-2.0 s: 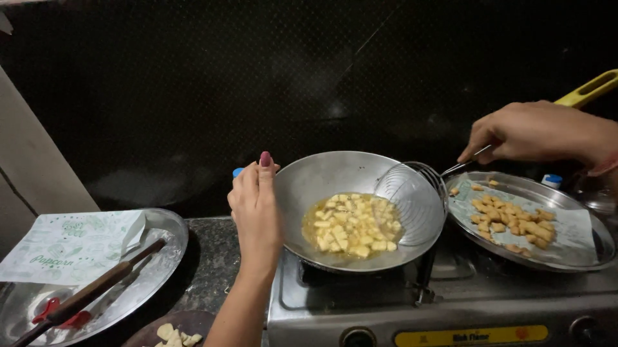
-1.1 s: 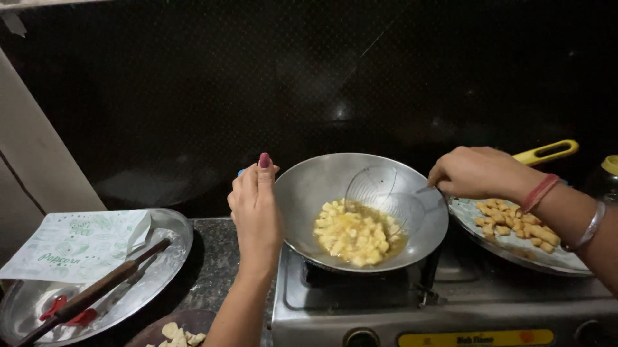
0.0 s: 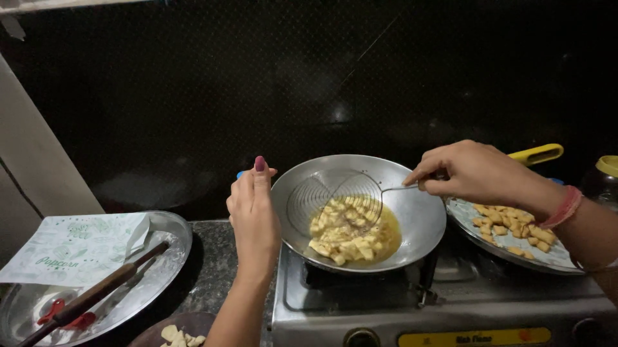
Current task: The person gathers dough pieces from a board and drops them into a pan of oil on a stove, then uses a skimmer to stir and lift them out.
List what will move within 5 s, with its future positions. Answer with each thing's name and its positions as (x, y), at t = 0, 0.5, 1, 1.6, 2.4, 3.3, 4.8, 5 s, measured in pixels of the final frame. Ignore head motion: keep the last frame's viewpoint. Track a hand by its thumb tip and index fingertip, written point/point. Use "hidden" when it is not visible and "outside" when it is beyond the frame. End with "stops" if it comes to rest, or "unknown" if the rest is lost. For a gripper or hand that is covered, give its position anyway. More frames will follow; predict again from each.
wire skimmer with yellow handle: (406, 186) (415, 184) (435, 161) (406, 204) (406, 184) (420, 180) (461, 187) (473, 197)
left hand: (257, 166)/(276, 178) (257, 166)/(278, 182) (259, 166)/(279, 182) (258, 170)/(277, 185) (261, 171)/(279, 183) (261, 171)/(279, 184) (282, 171)/(294, 183) (285, 173)/(295, 184)
right hand: (422, 190)/(412, 186) (422, 193)/(416, 186) (437, 171)/(430, 161) (421, 203)/(410, 199) (417, 195)/(405, 183) (422, 190)/(417, 182) (466, 198)/(469, 190) (477, 199)/(477, 193)

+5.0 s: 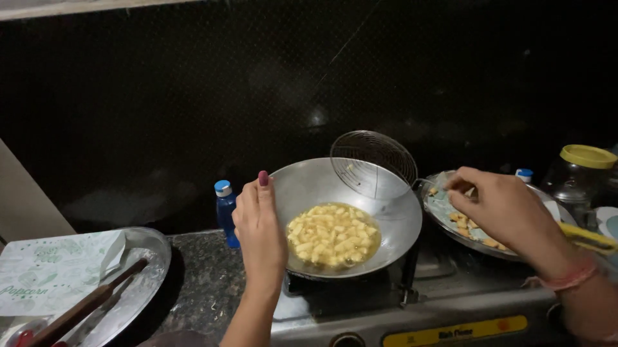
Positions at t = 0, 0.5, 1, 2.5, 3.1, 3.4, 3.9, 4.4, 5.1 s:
wire skimmer with yellow handle: (446, 191) (391, 187) (392, 173) (410, 203) (403, 205) (426, 186) (403, 204) (392, 206) (408, 197)
left hand: (262, 178)/(274, 188) (285, 196)/(279, 184) (315, 190)/(305, 183) (253, 191)/(256, 187) (252, 193)/(263, 188) (250, 194)/(254, 191) (249, 195)/(259, 190) (244, 196)/(251, 193) (241, 196)/(255, 194)
right hand: (450, 193)/(450, 186) (402, 198)/(387, 184) (395, 185)/(374, 179) (412, 204)/(401, 201) (399, 207)/(392, 203) (420, 186)/(415, 182) (406, 199)/(394, 200) (395, 202)/(385, 200) (408, 199)/(398, 194)

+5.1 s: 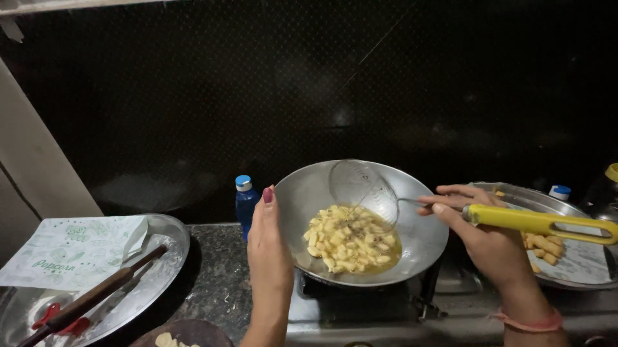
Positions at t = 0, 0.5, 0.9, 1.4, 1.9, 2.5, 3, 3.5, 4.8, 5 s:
wire skimmer with yellow handle: (435, 206) (432, 210) (417, 212) (411, 226) (430, 213) (426, 215) (418, 224) (420, 221) (452, 212) (459, 214)
right hand: (435, 208)/(424, 202) (432, 206)/(421, 208) (418, 207)/(410, 204) (410, 228)/(397, 225) (426, 217)/(418, 209) (420, 218)/(414, 209) (418, 223)/(405, 218) (421, 220)/(413, 212) (455, 210)/(446, 210) (468, 205)/(454, 212)

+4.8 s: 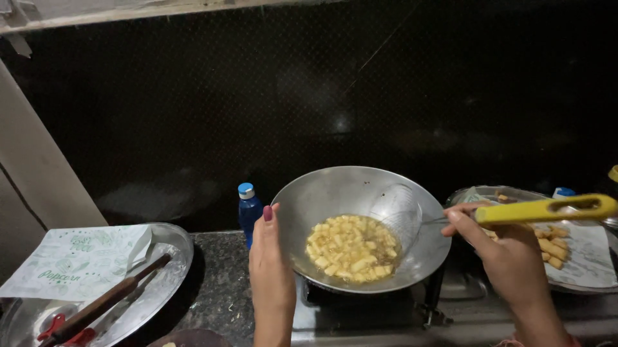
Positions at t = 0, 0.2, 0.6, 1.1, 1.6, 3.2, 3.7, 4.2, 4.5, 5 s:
wire skimmer with yellow handle: (454, 218) (460, 220) (439, 227) (439, 225) (438, 224) hidden (435, 213) (431, 225) stops
left hand: (264, 210)/(279, 209) (265, 211)/(281, 209) (261, 210)/(280, 208) (265, 214)/(266, 204) (264, 213)/(269, 203) (282, 210)/(283, 199) (280, 213)/(278, 201) (277, 212)/(282, 199) stops
right hand: (456, 216)/(448, 216) (469, 211)/(456, 217) (458, 245)/(438, 219) (456, 248)/(444, 218) (454, 247)/(440, 215) unknown

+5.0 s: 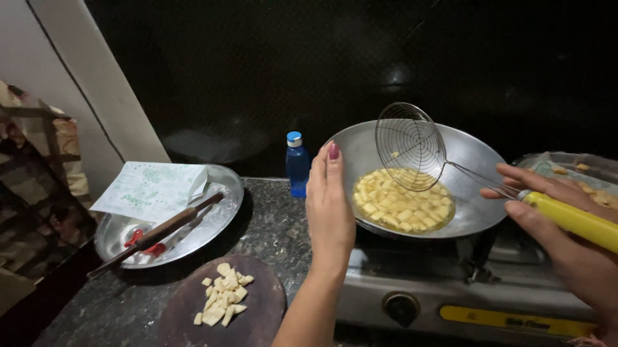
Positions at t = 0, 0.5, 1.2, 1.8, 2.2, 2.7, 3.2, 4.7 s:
left hand: (330, 149)/(336, 143) (331, 151)/(341, 146) (333, 150)/(345, 145) (333, 151)/(347, 147) (334, 151)/(346, 146) (333, 153)/(344, 144) (340, 152)/(344, 143) (349, 153)/(346, 148)
right hand: (503, 201)/(504, 173) (508, 206)/(499, 172) (512, 206)/(501, 174) (514, 208)/(502, 174) (512, 210)/(502, 175) (500, 209)/(492, 176) (507, 212)/(498, 180) (504, 208)/(493, 180)

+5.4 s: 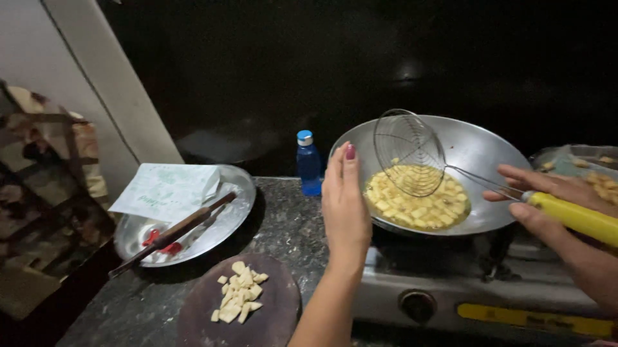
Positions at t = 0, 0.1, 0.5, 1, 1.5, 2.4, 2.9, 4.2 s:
wire skimmer with yellow handle: (494, 186) (493, 187) (494, 187) (497, 187) (499, 185) (500, 126) (525, 119) (493, 128)
left hand: (349, 150)/(351, 144) (348, 150)/(352, 143) (346, 152)/(353, 143) (347, 151)/(354, 142) (349, 150)/(362, 144) (374, 121)/(375, 119) (395, 124)/(386, 124) (343, 125)/(356, 124)
right hand: (514, 206)/(507, 168) (509, 207)/(507, 174) (509, 206)/(506, 174) (516, 209)/(507, 175) (515, 207)/(506, 173) (509, 136)/(492, 120) (533, 94)/(529, 103) (522, 117)/(502, 112)

